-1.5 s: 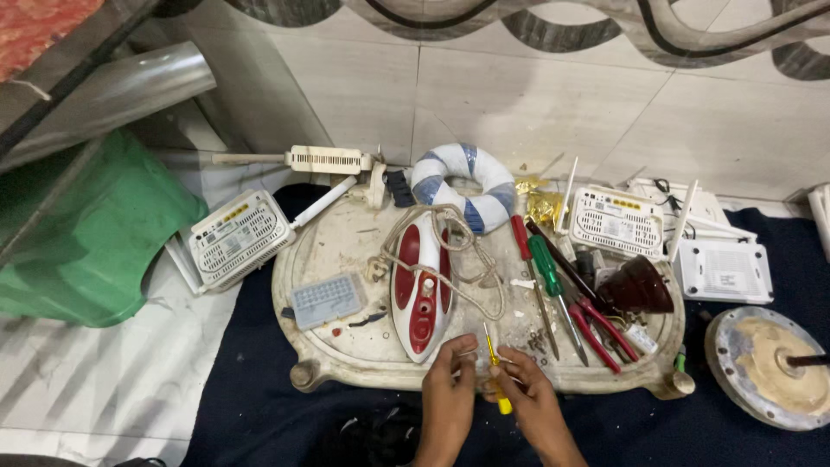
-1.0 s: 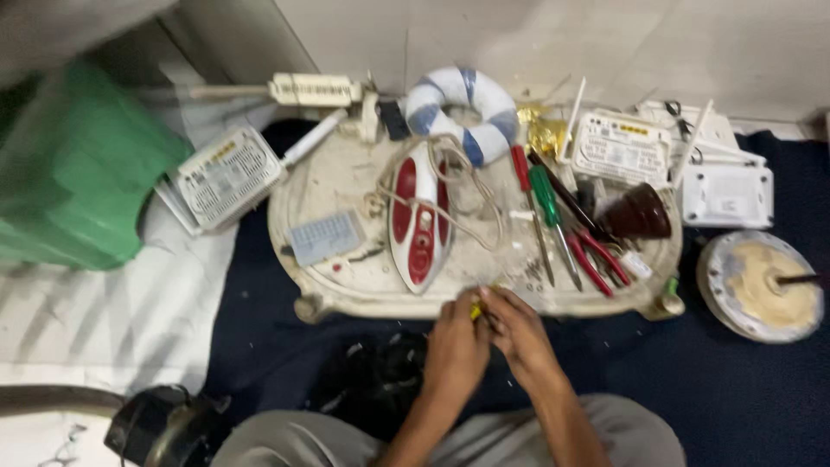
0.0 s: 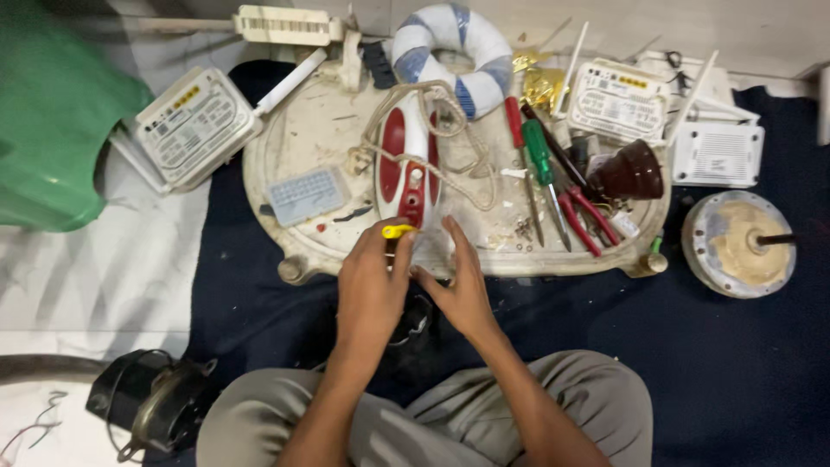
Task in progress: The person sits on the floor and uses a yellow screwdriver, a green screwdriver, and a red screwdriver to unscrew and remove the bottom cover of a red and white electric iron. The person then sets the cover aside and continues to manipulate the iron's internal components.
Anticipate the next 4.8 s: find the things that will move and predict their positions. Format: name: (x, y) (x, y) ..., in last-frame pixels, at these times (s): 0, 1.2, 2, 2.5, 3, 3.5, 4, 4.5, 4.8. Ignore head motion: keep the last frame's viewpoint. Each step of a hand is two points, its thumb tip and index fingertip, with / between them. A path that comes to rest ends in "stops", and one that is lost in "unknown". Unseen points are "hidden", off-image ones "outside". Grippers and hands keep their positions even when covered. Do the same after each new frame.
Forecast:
red and white electric iron: (407, 166) (412, 185) (428, 186) (428, 186) (428, 186) (428, 186) (428, 186) (427, 171) (412, 132)
yellow screwdriver: (399, 231) (414, 240) (439, 246) (482, 258) (396, 276) (460, 249) (444, 229) (418, 218) (424, 203)
black cloth: (407, 324) (407, 324) (459, 290) (490, 302) (411, 301) (497, 254) (597, 285) (593, 293) (593, 293)
left hand: (407, 236)/(400, 227) (426, 243)/(424, 235) (452, 245)/(443, 235) (493, 259)/(488, 248) (402, 273)/(406, 260) (461, 256)/(461, 241) (454, 237)/(449, 229) (426, 215)/(424, 218) (439, 208)/(431, 200)
right hand: (417, 272)/(452, 219) (438, 270)/(477, 226) (459, 300)/(478, 265) (499, 285)/(510, 269) (441, 296)/(468, 276) (541, 283)/(548, 248) (638, 313)/(655, 291) (428, 270)/(454, 226) (427, 246)/(441, 209)

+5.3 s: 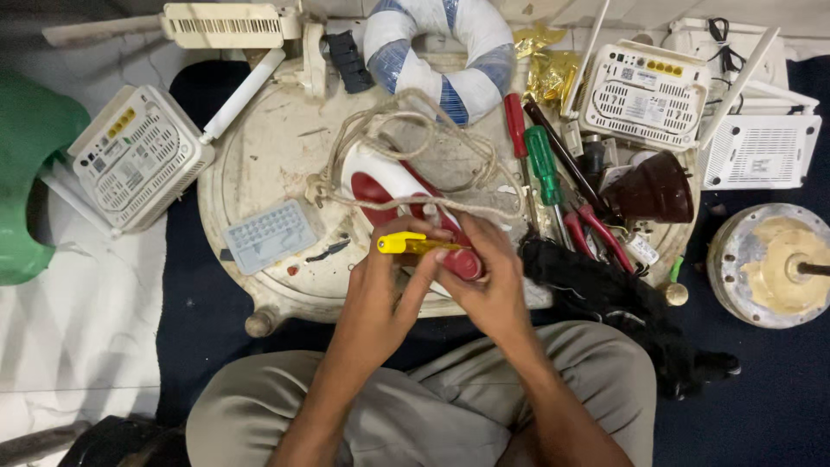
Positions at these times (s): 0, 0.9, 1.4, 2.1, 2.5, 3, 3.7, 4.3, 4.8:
red and white electric iron: (402, 205) (443, 215) (438, 197) (424, 196) (423, 188) (426, 191) (418, 199) (418, 221) (420, 224)
yellow screwdriver: (415, 244) (389, 214) (365, 207) (411, 239) (414, 236) (413, 233) (448, 230) (440, 235) (463, 250)
left hand: (436, 256)/(426, 229) (419, 225)/(411, 211) (390, 211)/(387, 199) (432, 249)/(427, 233) (435, 247)/(431, 231) (435, 250)/(429, 235) (459, 258)/(455, 240) (463, 264)/(450, 255) (477, 274)/(471, 227)
right hand: (434, 263)/(454, 211) (464, 271)/(500, 225) (458, 260)/(480, 225) (477, 246)/(492, 211) (474, 250)/(486, 214) (472, 255)/(484, 219) (477, 260)/(485, 224) (476, 272)/(482, 238) (479, 272)/(482, 239)

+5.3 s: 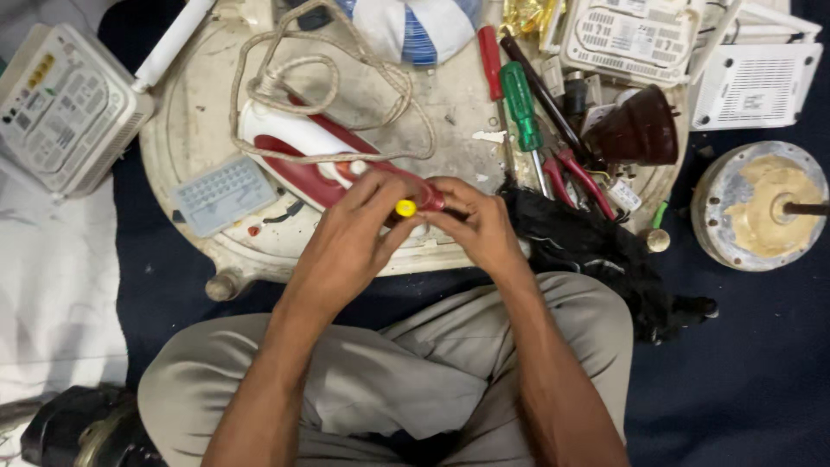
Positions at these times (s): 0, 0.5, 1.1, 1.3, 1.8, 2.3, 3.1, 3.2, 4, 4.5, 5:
yellow screwdriver: (406, 209) (416, 208) (426, 208) (424, 207) (427, 200) (429, 197) (430, 198) (428, 200) (438, 209) (421, 210) (421, 206)
left hand: (417, 222)/(412, 192) (398, 204)/(406, 183) (427, 224)/(424, 211) (432, 221)/(437, 199) (430, 220)/(434, 193) (434, 216)/(427, 192) (441, 213)/(448, 185) (437, 216)/(442, 189) (450, 227)/(464, 188) (435, 226)/(446, 205) (445, 215)/(423, 202)
right hand: (426, 216)/(427, 187) (427, 206)/(431, 177) (431, 221)/(437, 194) (440, 224)/(438, 194) (434, 221)/(434, 191) (438, 223)/(438, 184) (439, 228)/(443, 199) (438, 228)/(438, 191) (438, 233)/(443, 202) (435, 231)/(433, 207) (435, 223)/(442, 203)

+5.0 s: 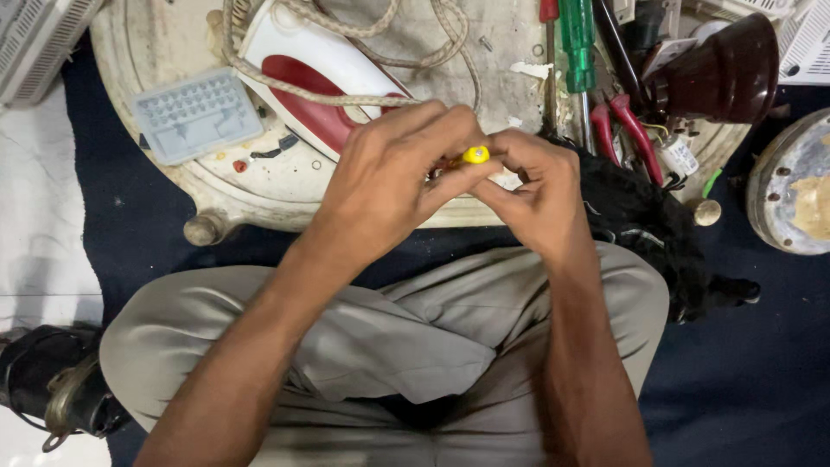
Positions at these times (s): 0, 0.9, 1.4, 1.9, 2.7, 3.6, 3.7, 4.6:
red and white electric iron: (350, 93) (339, 94) (336, 91) (345, 20) stops
yellow screwdriver: (475, 156) (453, 158) (453, 161) (433, 149) (396, 168) (302, 125) stops
green screwdriver: (578, 65) (578, 65) (578, 65) (578, 65) (578, 65) (639, 5) outside outside
left hand: (490, 169)/(463, 149) (472, 175)/(458, 143) (474, 171)/(456, 138) (438, 138)/(424, 120) (386, 189)/(372, 179) (462, 172)/(458, 153) (483, 151)/(484, 137) (529, 157)/(538, 137)
right hand: (465, 176)/(476, 151) (461, 177)/(473, 157) (454, 180)/(461, 152) (447, 184)/(448, 160) (421, 190)/(420, 174) (639, 45)/(628, 52) (661, 31)/(639, 32) (654, 48)/(643, 17)

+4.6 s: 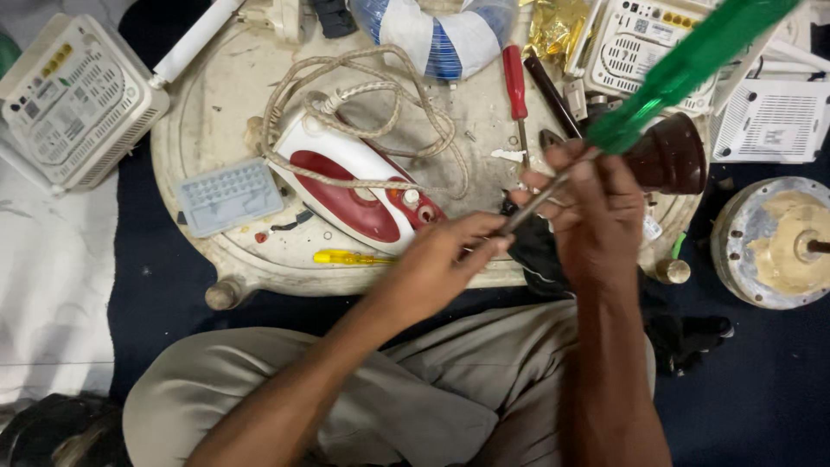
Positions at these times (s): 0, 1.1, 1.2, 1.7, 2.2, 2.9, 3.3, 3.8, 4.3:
red and white electric iron: (358, 188) (358, 188) (358, 188) (358, 188) (362, 164) (362, 155) (367, 149) (360, 161) (358, 160)
green screwdriver: (642, 110) (451, 156) (449, 158) (439, 163) (470, 196) (488, 229) (491, 226) (487, 208) (479, 217)
left hand: (502, 248)/(508, 232) (459, 205)/(447, 156) (462, 205)/(445, 162) (462, 206)/(446, 169) (473, 234)/(462, 178) (478, 250)/(500, 194) (483, 249)/(495, 195) (482, 233)/(478, 173) (470, 244)/(480, 191)
right hand: (581, 171)/(570, 151) (454, 252)/(460, 208) (460, 245)/(458, 208) (450, 251)/(456, 202) (459, 242)/(461, 222) (457, 256)/(455, 223) (456, 246)/(451, 214) (476, 245)/(470, 219) (470, 245)/(466, 227)

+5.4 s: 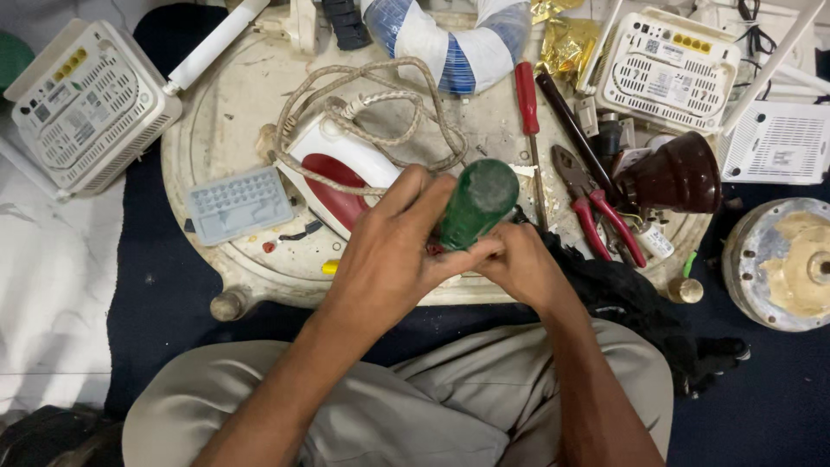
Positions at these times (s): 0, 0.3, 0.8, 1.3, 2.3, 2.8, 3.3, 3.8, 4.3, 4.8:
green screwdriver: (469, 214) (475, 230) (458, 213) (518, 252) (619, 214) (594, 220) (585, 226) (583, 226) (577, 235) (565, 239)
left hand: (493, 253)/(457, 182) (494, 263)/(465, 210) (490, 251)/(474, 212) (514, 283)/(487, 243) (447, 263)/(446, 212) (454, 254)/(439, 209) (455, 252)/(439, 210) (451, 252)/(434, 211) (447, 242)/(434, 207) (439, 225)/(432, 208)
right hand: (472, 261)/(483, 247) (470, 255)/(472, 231) (465, 265)/(462, 236) (474, 284)/(481, 237) (505, 252)/(508, 246) (494, 256)/(495, 250) (488, 255)/(487, 250) (484, 255)/(484, 249) (481, 258)/(481, 256) (478, 261)/(475, 257)

